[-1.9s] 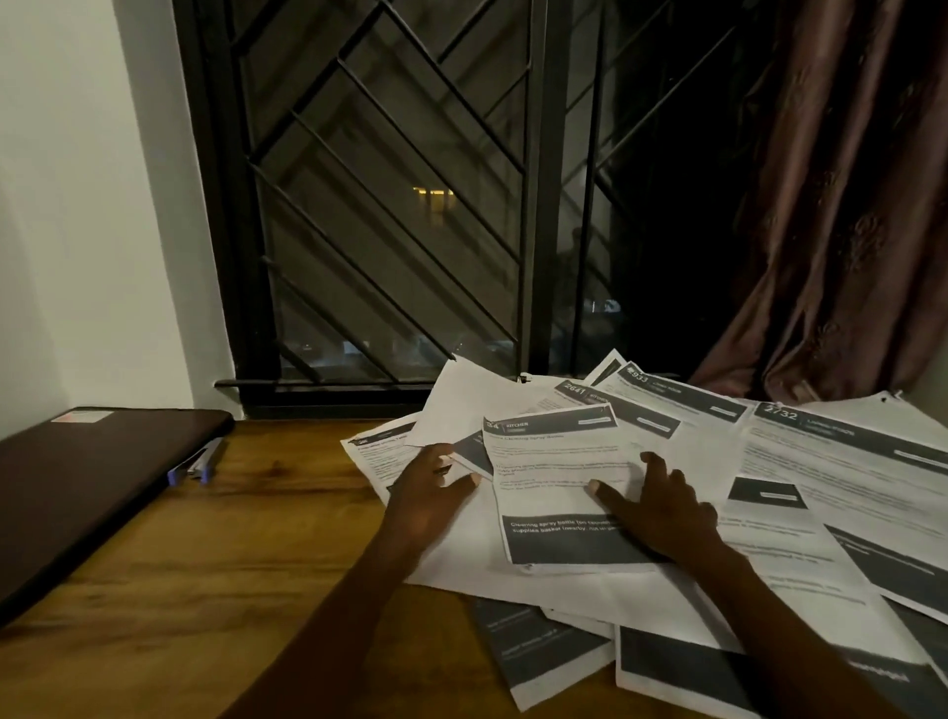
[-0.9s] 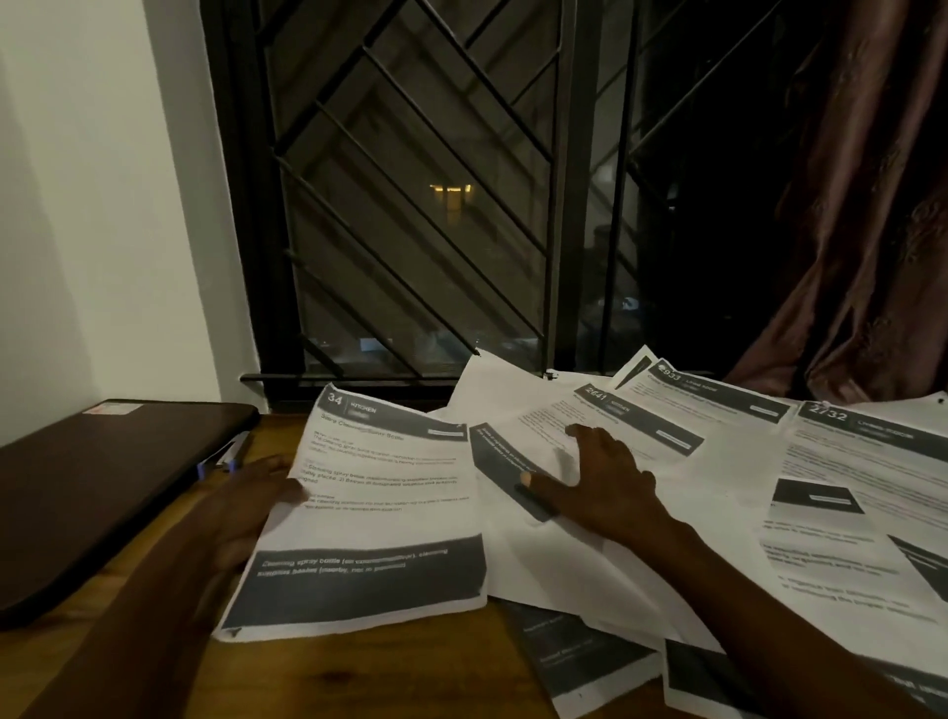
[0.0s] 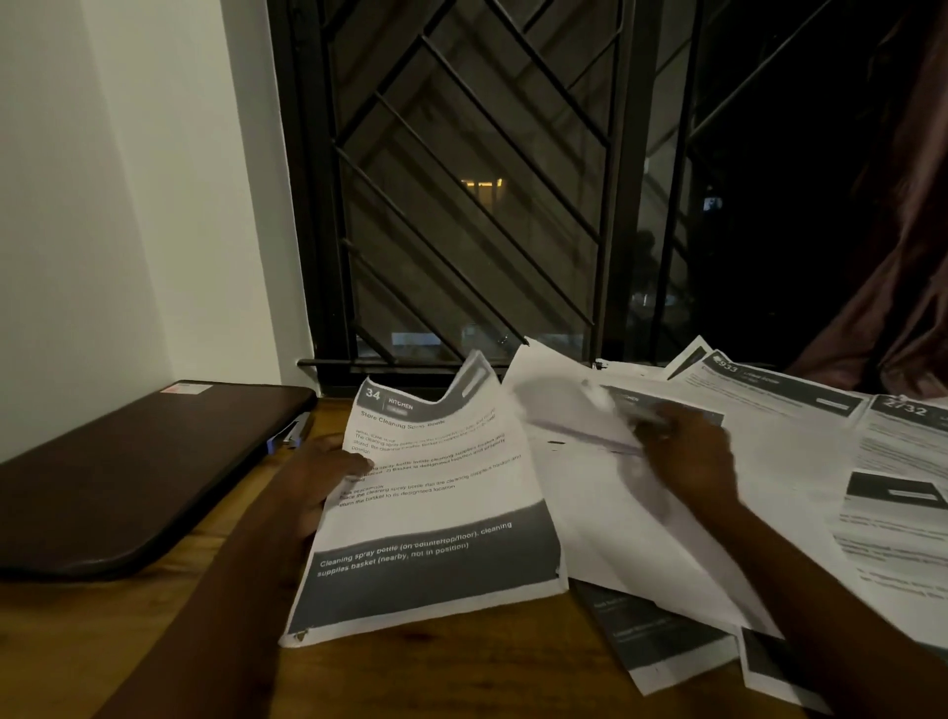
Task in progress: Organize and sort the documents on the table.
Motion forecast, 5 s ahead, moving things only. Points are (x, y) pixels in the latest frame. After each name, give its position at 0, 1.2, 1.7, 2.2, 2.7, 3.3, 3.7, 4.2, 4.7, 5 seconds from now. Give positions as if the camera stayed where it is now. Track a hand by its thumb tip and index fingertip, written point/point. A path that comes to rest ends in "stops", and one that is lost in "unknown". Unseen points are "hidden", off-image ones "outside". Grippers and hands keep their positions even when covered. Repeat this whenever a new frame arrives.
stack of printed sheets: hidden (398, 505) (396, 507) (414, 516) (419, 522) (410, 502) (414, 502) (380, 494) (420, 502) (424, 517)
printed sheet 34: (432, 501) (362, 597) (357, 595) (400, 606) (389, 626) hidden hidden hidden hidden hidden
printed sheet 2641: (615, 422) (402, 481) (405, 476) (412, 485) (356, 418) (388, 477) (366, 356) hidden hidden hidden
printed sheet 1206: (615, 504) (615, 471) (691, 454) (431, 474) (439, 494) (529, 495) (447, 492) (381, 478) (415, 501) (355, 519)
printed sheet 85: hidden hidden hidden (580, 417) (580, 417) (580, 417) (580, 417) (559, 427) (582, 322) (462, 474)
left hand: (369, 470)/(371, 456) (356, 461)/(349, 452) (356, 484)/(368, 465) (349, 472)/(365, 453) (366, 467)/(370, 454) (380, 438)/(390, 418) (376, 458)/(375, 441) (313, 446)/(322, 440) (339, 474)/(349, 453) (344, 467)/(357, 449)
right hand: (639, 420)/(631, 418) (544, 488)/(601, 438) (665, 294)/(686, 293) (519, 448)/(493, 454) (518, 523)/(518, 503) (412, 414)/(427, 383) (496, 437)/(504, 400) (551, 462)/(586, 447) (630, 324)/(616, 319) (548, 473)/(551, 454)

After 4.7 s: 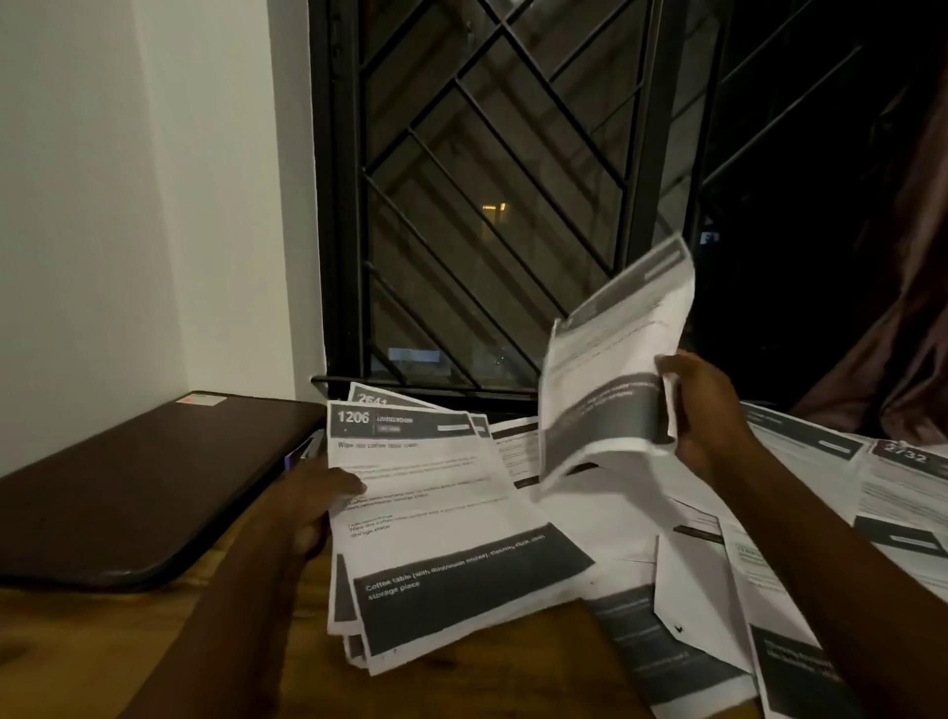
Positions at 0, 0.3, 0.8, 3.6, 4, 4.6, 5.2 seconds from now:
stack of printed sheets: (437, 526) (440, 542) (403, 533) (392, 545) (412, 572) (465, 587) (485, 553)
printed sheet 1206: (437, 526) (378, 542) (283, 617) hidden hidden hidden hidden
printed sheet 85: (615, 363) (501, 505) (404, 519) hidden hidden hidden hidden
sheet with thin dark bands: (555, 497) (545, 490) (529, 481) (392, 537) (412, 557) (368, 624) hidden
kitchen sheet WS 12: (659, 645) (659, 645) (659, 645) (618, 588) (615, 595) (499, 584) (499, 540)
printed sheet 2930: (745, 481) (745, 481) (745, 481) (745, 481) (745, 481) (745, 481) (707, 487)
left hand: (360, 495)/(369, 475) (366, 488)/(377, 470) (343, 492)/(343, 488) (337, 504)/(333, 475) (359, 497)/(353, 482) (429, 471)/(432, 484) (417, 474)/(424, 474)
right hand: (650, 363)/(637, 358) (567, 504)/(570, 485) (525, 516)/(569, 468) (522, 525)/(575, 475) (538, 510)/(552, 490) (435, 475)/(444, 453) (607, 496)/(638, 478)

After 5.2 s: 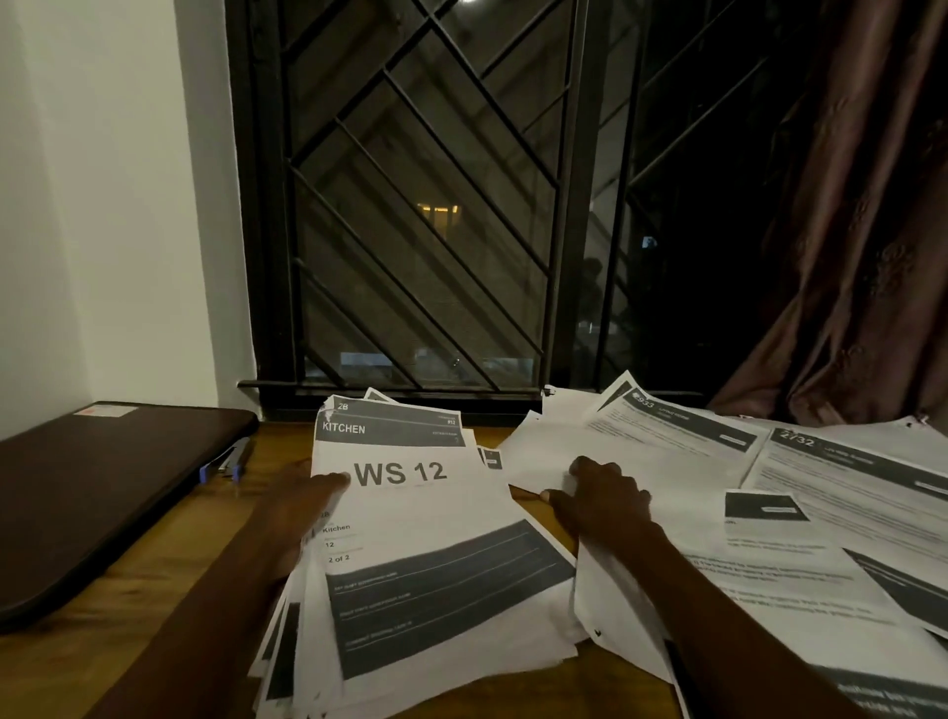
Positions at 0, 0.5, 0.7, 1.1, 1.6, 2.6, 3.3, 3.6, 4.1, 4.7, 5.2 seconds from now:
stack of printed sheets: (422, 556) (416, 547) (420, 552) (426, 573) (430, 584) (420, 582) (418, 555) (412, 564) (404, 591) (393, 587) (422, 581)
kitchen sheet WS 12: (422, 541) (413, 532) (420, 537) (335, 568) hidden hidden hidden hidden hidden hidden hidden
printed sheet 2930: (630, 474) (561, 370) (561, 316) (447, 530) (437, 573) (400, 574) hidden hidden hidden hidden hidden
printed sheet 2683: (800, 608) (800, 608) (800, 608) (800, 608) (800, 608) (516, 601) (399, 535) (398, 549) (310, 643) hidden hidden
printed sheet 2933: (689, 427) (689, 427) (689, 427) (689, 427) (689, 427) (689, 427) (634, 450) (587, 441) (388, 528) (395, 571) (406, 582)
printed sheet 2732: (859, 511) (859, 511) (859, 511) (859, 511) (859, 511) (859, 511) (859, 511) (859, 511) (859, 511) (859, 511) (781, 548)
left hand: (349, 479)/(356, 478) (333, 471)/(337, 469) (342, 469)/(347, 468) (366, 474)/(382, 467) (389, 492)/(379, 481) (380, 475)/(382, 478) (339, 504)/(349, 481) (342, 505)/(351, 497) (311, 417)/(358, 439) (349, 512)/(346, 488) (358, 512)/(361, 495)
right hand: (544, 490)/(575, 471) (615, 373)/(619, 374) (683, 316)/(669, 330) (545, 454)/(544, 459) (508, 494)/(521, 510) (473, 450)/(474, 429) (548, 490)/(598, 469) (549, 480)/(556, 448) (492, 551)/(463, 568) (589, 503)/(648, 451) (604, 495)/(605, 478)

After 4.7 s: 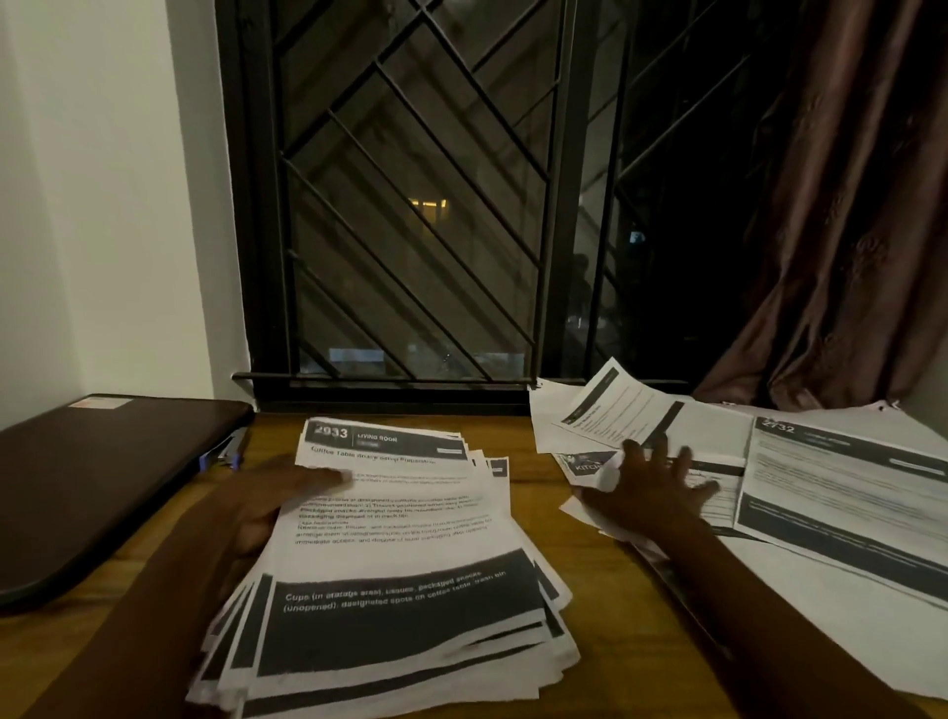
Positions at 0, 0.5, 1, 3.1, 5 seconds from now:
stack of printed sheets: (388, 566) (418, 557) (410, 558) (406, 529) hidden
printed sheet 2933: (393, 541) (412, 539) (405, 543) (402, 628) hidden
printed sheet 2732: (844, 504) (752, 503) (745, 499) (405, 455) hidden
sheet with thin dark bands: (652, 415) (652, 415) (652, 415) (652, 415) (433, 508)
left hand: (344, 494)/(341, 473) (354, 492)/(357, 476) (356, 494)/(352, 471) (343, 452)/(347, 418) unknown
right hand: (577, 482)/(634, 432) (592, 474)/(593, 458) (559, 483)/(623, 448) (511, 460)/(501, 455) (496, 440)/(507, 436)

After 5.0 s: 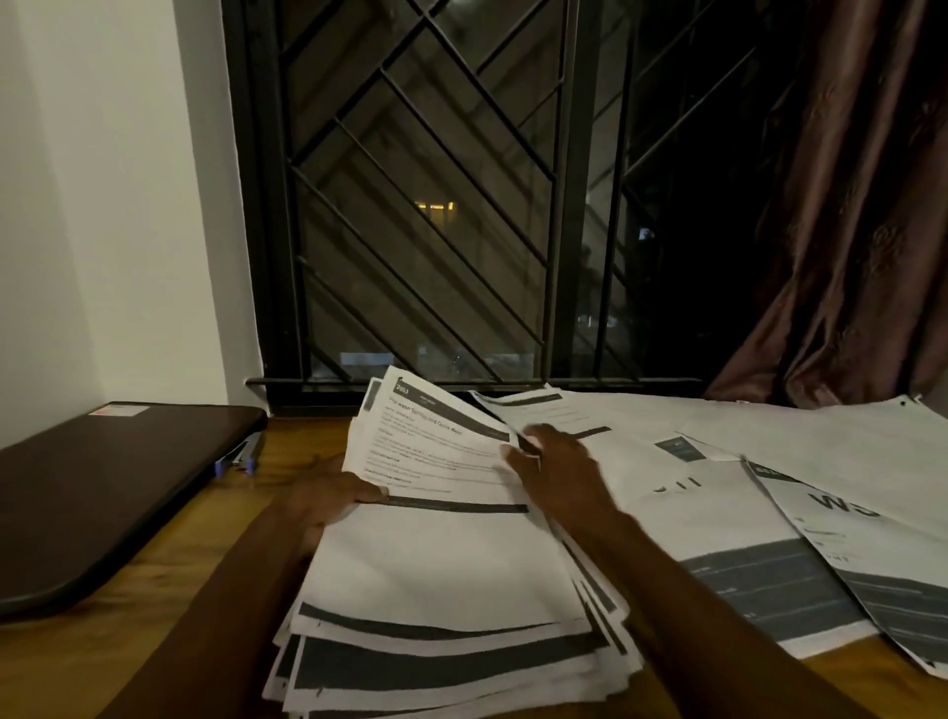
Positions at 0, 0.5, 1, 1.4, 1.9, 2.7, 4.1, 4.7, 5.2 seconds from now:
stack of printed sheets: hidden (391, 505) (435, 536) (467, 554) (479, 564) (516, 576) (510, 331) (494, 385) (489, 409)
sheet with thin dark bands: (444, 511) (370, 460) (421, 491) (453, 516) (463, 519) hidden hidden hidden hidden
kitchen sheet WS 11: (733, 556) (730, 544) (728, 539) (740, 541) (654, 544) (523, 576) (504, 336) (490, 395) (490, 418)
living room WS sheet: hidden hidden hidden hidden hidden (484, 424) (568, 89) (514, 205) (488, 219)
right hand: (506, 442)/(518, 438) (534, 491)/(537, 488) (540, 484)/(567, 482) (563, 481)/(584, 452) (512, 454)/(517, 461) (542, 508)/(565, 457) (556, 259)/(557, 245) (540, 318)/(558, 295) (577, 386)/(614, 358)

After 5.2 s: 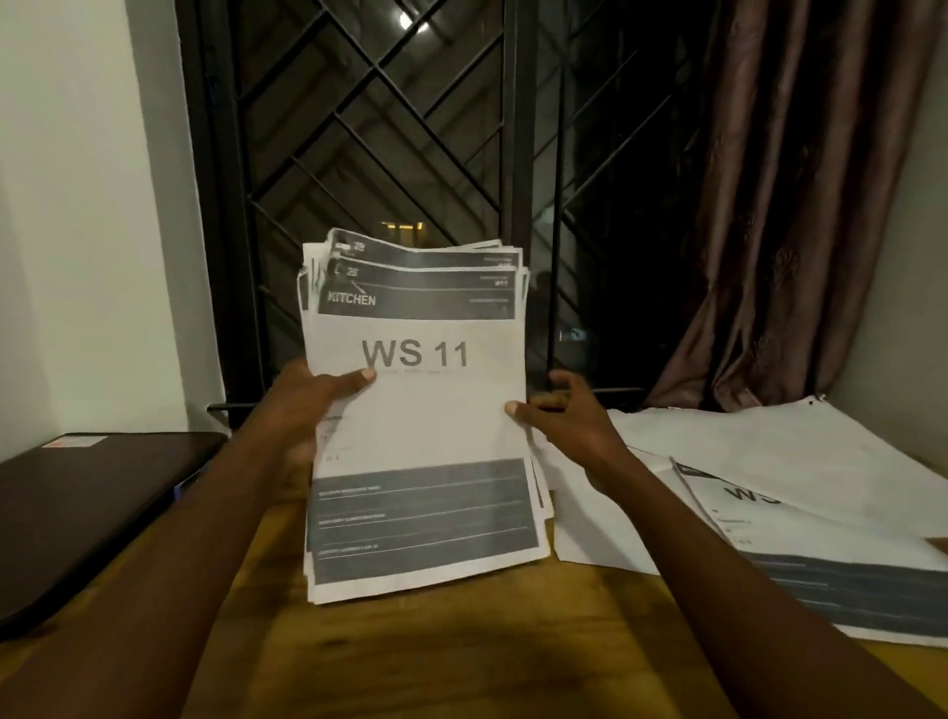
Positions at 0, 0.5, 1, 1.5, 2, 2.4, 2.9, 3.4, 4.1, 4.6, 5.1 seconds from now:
stack of printed sheets: (422, 422) (438, 561) (404, 567) (448, 569) (367, 562) (344, 558) (368, 560) (377, 580) (401, 567) (389, 559) (389, 577)
kitchen sheet WS 11: (422, 430) (436, 547) (393, 568) hidden hidden hidden hidden hidden hidden hidden hidden
bedroom sheet WS 08: (807, 551) (843, 554) (517, 595) (445, 556) (362, 547) (331, 544) (359, 543) (326, 572) hidden hidden hidden
washroom sheet WS 10: (553, 436) (553, 436) (553, 436) (553, 436) (509, 455) (517, 466) (503, 384) (434, 497) (393, 550) (380, 543) (331, 556)
printed sheet WS 13: (600, 511) (600, 511) (600, 511) (600, 511) (600, 511) (600, 511) (600, 511) (600, 511) (600, 511) (603, 504) (421, 468)
left hand: (374, 377)/(369, 363) (387, 510)/(388, 503) (384, 484)/(390, 491) (371, 516)/(374, 506) (316, 508)/(300, 516) (276, 505)/(268, 495) (301, 501)/(300, 506) (325, 469)/(332, 487) (357, 511)/(352, 506) (329, 505)/(327, 502) (333, 486)/(333, 500)
right hand: (509, 399)/(546, 372) (693, 504)/(711, 496) (435, 478)/(438, 474) (486, 435)/(491, 411) (518, 481)/(529, 463) (464, 496)/(516, 461) (524, 319)/(514, 337) (517, 421)/(490, 451) (463, 458)/(469, 465) (548, 491)/(568, 475) (490, 458)/(486, 456)

